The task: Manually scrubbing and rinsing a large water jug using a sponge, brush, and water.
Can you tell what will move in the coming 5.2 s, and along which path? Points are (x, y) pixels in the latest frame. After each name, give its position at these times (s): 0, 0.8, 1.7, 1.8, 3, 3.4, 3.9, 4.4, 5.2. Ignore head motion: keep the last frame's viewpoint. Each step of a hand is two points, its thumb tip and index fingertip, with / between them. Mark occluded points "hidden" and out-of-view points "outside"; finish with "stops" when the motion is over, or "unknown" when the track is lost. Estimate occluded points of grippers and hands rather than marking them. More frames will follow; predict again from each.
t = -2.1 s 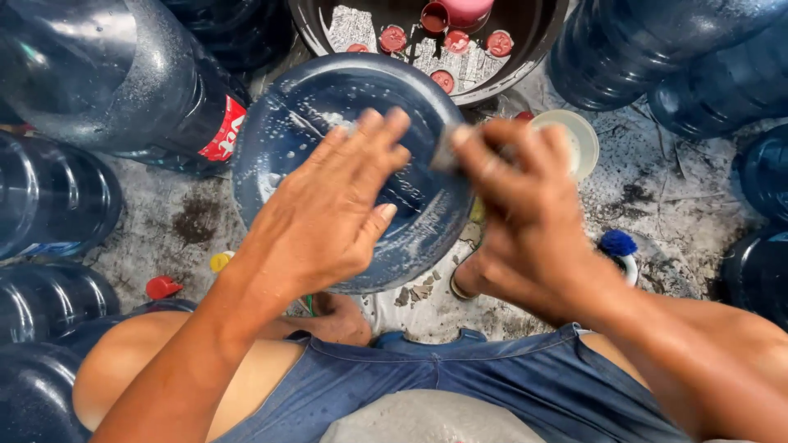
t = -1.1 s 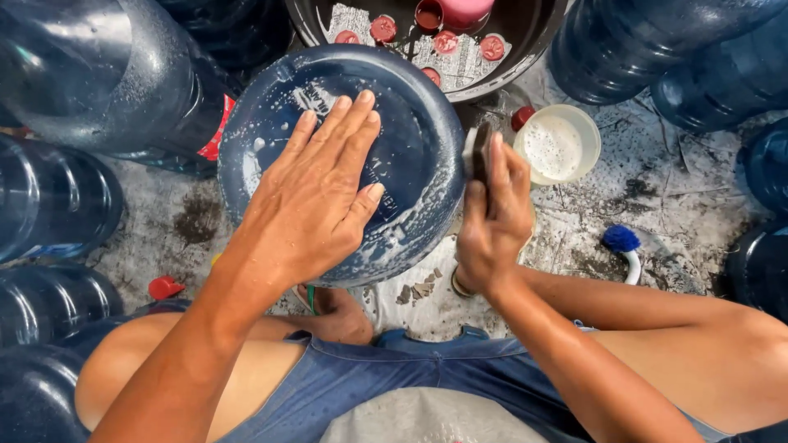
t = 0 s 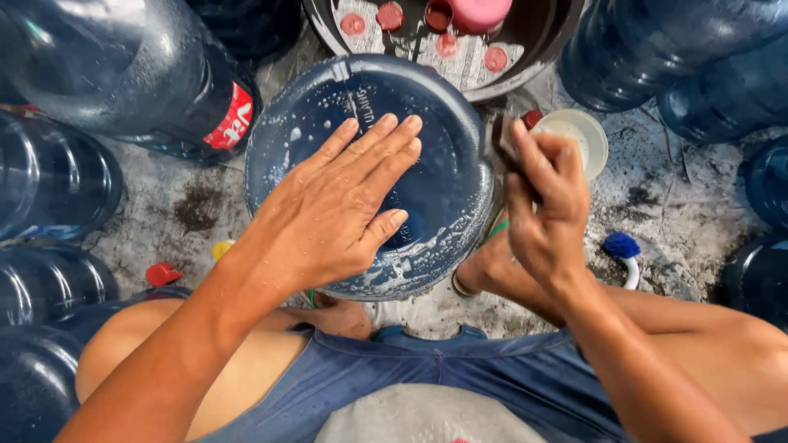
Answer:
large blue water jug: (368, 176) (376, 197) (379, 206) (378, 203) (344, 178) (344, 157) (334, 146) (340, 148) (345, 176)
small dark scrubbing sponge: (505, 141) (426, 284) (472, 212) (494, 188) (451, 258) (416, 268) (455, 200) (478, 172) (450, 233)
left hand: (396, 218)/(413, 146) (404, 231)/(425, 165) (410, 200)/(408, 125) (410, 199)/(408, 126) (401, 180)/(396, 99) (399, 135)/(375, 67) (390, 114)/(353, 52) (396, 121)/(365, 59) (401, 209)/(427, 137)
right hand: (494, 183)/(496, 156) (469, 288)/(420, 243) (484, 264)/(452, 208) (484, 238)/(474, 173) (462, 251)/(457, 231) (423, 260)/(419, 255) (448, 230)/(459, 203) (464, 209)/(486, 172) (466, 244)/(461, 217)

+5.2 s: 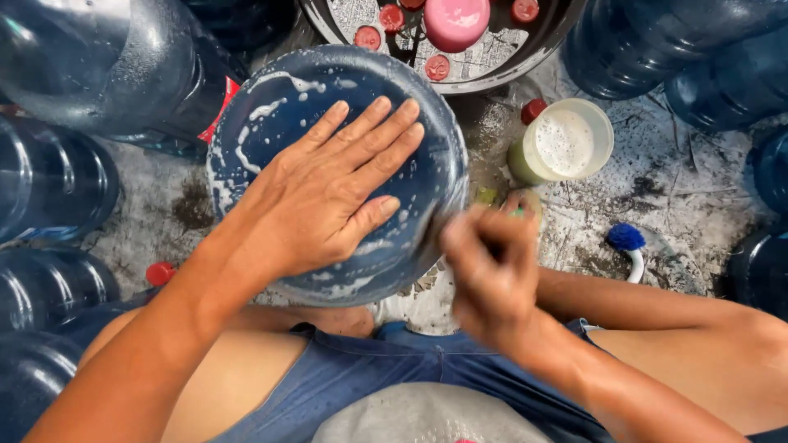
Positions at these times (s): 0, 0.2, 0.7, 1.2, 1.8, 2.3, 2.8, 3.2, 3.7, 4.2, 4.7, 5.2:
large blue water jug: (337, 175) (346, 192) (362, 195) (350, 195) (335, 189) (345, 195) (354, 212) (352, 205) (339, 196) (341, 191) (346, 197) (352, 200)
small dark scrubbing sponge: (446, 231) (488, 157) (441, 279) (485, 146) (441, 265) (478, 171) (439, 293) (464, 236) (421, 317) (481, 191) (441, 278) (484, 165)
left hand: (395, 208)/(421, 133) (398, 231)/(433, 158) (411, 232)/(451, 165) (408, 224)/(435, 146) (385, 220)/(388, 132) (399, 236)/(415, 151) (403, 263)/(428, 177) (405, 259)/(430, 174) (404, 210)/(401, 133) (397, 220)/(417, 151) (402, 236)/(428, 166) (405, 243)/(425, 168)
right hand: (462, 242)/(457, 215) (477, 201)/(482, 166) (475, 277)/(428, 243) (463, 228)/(437, 186) (457, 268)/(454, 251) (492, 234)/(457, 175) (473, 313)/(433, 271) (468, 260)/(456, 255) (440, 323)/(416, 292) (482, 217)/(469, 220) (463, 272)/(435, 239) (449, 260)/(458, 177)

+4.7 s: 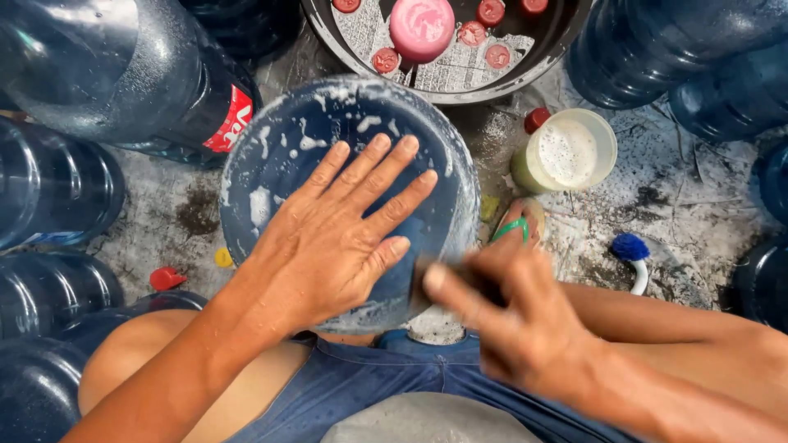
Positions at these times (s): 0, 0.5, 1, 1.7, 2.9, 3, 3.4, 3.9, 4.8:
large blue water jug: (350, 203) (356, 206) (356, 218) (393, 237) (409, 198) (418, 187) (423, 179) (417, 189) (439, 186)
small dark scrubbing sponge: (446, 284) (489, 171) (458, 316) (374, 124) (381, 146) (409, 90) (372, 167) (445, 210) (388, 163)
left hand: (406, 242)/(432, 172) (409, 249)/(429, 174) (400, 274)/(432, 191) (433, 308)/(468, 245) (319, 181)/(330, 131) (331, 180)/(337, 129) (334, 184)/(338, 132) (322, 184)/(326, 132) (353, 197)/(359, 142)
right hand: (467, 278)/(439, 246) (453, 266)/(462, 183) (452, 295)/(457, 316) (421, 161)/(358, 114) (413, 188)/(363, 142) (427, 145)/(383, 98) (413, 200)/(364, 158) (488, 230)/(433, 200) (421, 179)/(387, 135)

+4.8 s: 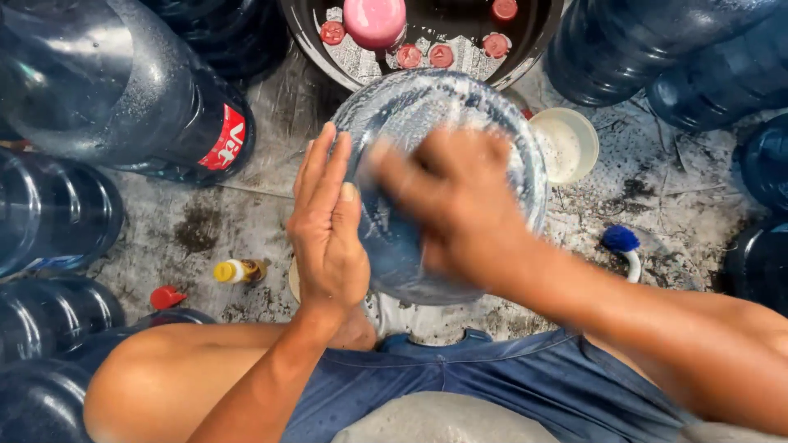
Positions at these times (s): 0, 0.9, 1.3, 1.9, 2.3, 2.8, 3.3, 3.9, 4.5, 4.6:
large blue water jug: (435, 187) (329, 182) (309, 184) (312, 167) (321, 191) (334, 157) (326, 169) (341, 165) (354, 174) (353, 172)
small dark scrubbing sponge: (384, 166) (583, 152) (571, 154) hidden hidden hidden (554, 154) stops
pink plastic water scoop: (374, 18) (374, 18) (374, 18) (374, 18) outside (447, 18) (482, 6) (529, 71) (522, 42) (518, 45)
left hand: (351, 201)/(355, 146) (214, 169)/(217, 124) (215, 172)/(192, 123) (234, 149)/(212, 96) (233, 201)/(211, 146) (263, 167)/(240, 118) (258, 166)/(220, 100) (257, 153)/(235, 84) (274, 163)/(257, 91) (272, 160)/(255, 92)
right hand: (417, 181)/(382, 139) (594, 164)/(592, 145) (580, 163)/(579, 156) (442, 31)/(403, 1) (417, 24)/(394, 8) (466, 41)/(469, 5) (519, 33)/(512, 12) (591, 105)/(547, 41) (569, 66)/(550, 6) (571, 65)/(548, 10)

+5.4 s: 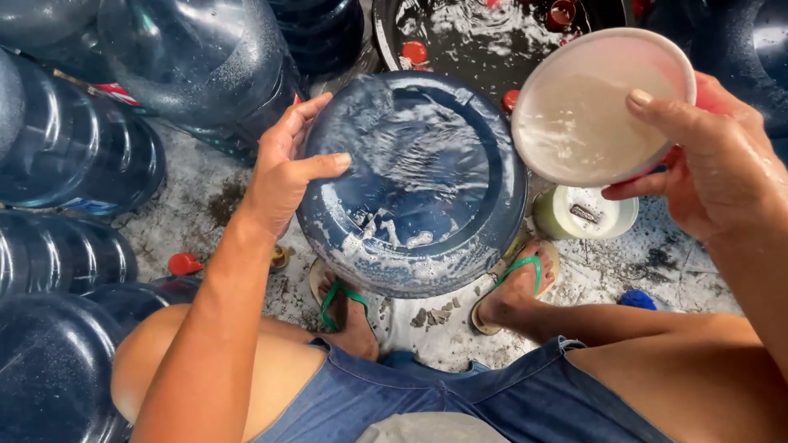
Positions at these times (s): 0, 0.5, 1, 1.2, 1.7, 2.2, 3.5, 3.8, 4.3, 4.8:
large blue water jug: (411, 185) (409, 175) (417, 173) (422, 169) (423, 156) (437, 186) (452, 157) (452, 166) (454, 159) (481, 170)
pink plastic water scoop: (603, 108) (593, 130) (616, 123) (608, 133) (631, 100) (506, 61) (646, 82) (654, 111) (672, 134) (645, 63)
left hand: (342, 165)/(335, 99) (340, 152)/(330, 94) (345, 151)/(332, 94) (352, 155)/(333, 93) (363, 148)/(331, 86) (378, 201)/(351, 111) (402, 150)/(396, 120) (395, 159)/(387, 125) (394, 146)/(394, 125) (434, 169)/(405, 164)
right hand: (645, 106)/(638, 69) (605, 177)/(671, 38) (629, 160)/(689, 38) (606, 186)/(683, 55) (618, 141)/(679, 76) (507, 83)/(527, 12) (687, 121)/(688, 44) (689, 156)/(693, 66) (708, 177)/(712, 126) (689, 59)/(653, 40)

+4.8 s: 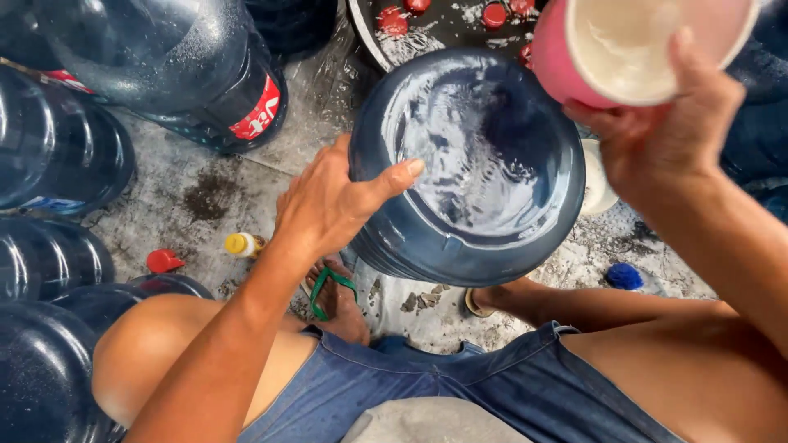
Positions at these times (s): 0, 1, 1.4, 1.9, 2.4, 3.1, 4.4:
large blue water jug: (465, 167) (489, 196) (386, 163) (406, 173) (395, 145) (405, 113) (438, 152)
pink plastic water scoop: (638, 44) (696, 14) (658, 41) outside outside (458, 48) outside
left hand: (414, 170)/(385, 162) (292, 141)/(312, 143) (333, 104)/(308, 84) (449, 102)/(447, 59) (442, 81)/(443, 52) (446, 103)/(446, 66) (502, 42)/(488, 13)
right hand: (686, 39)/(644, 17) (735, 39)/(685, 33) (671, 66)/(680, 49) (540, 24)/outside outside (465, 65)/(473, 21) outside

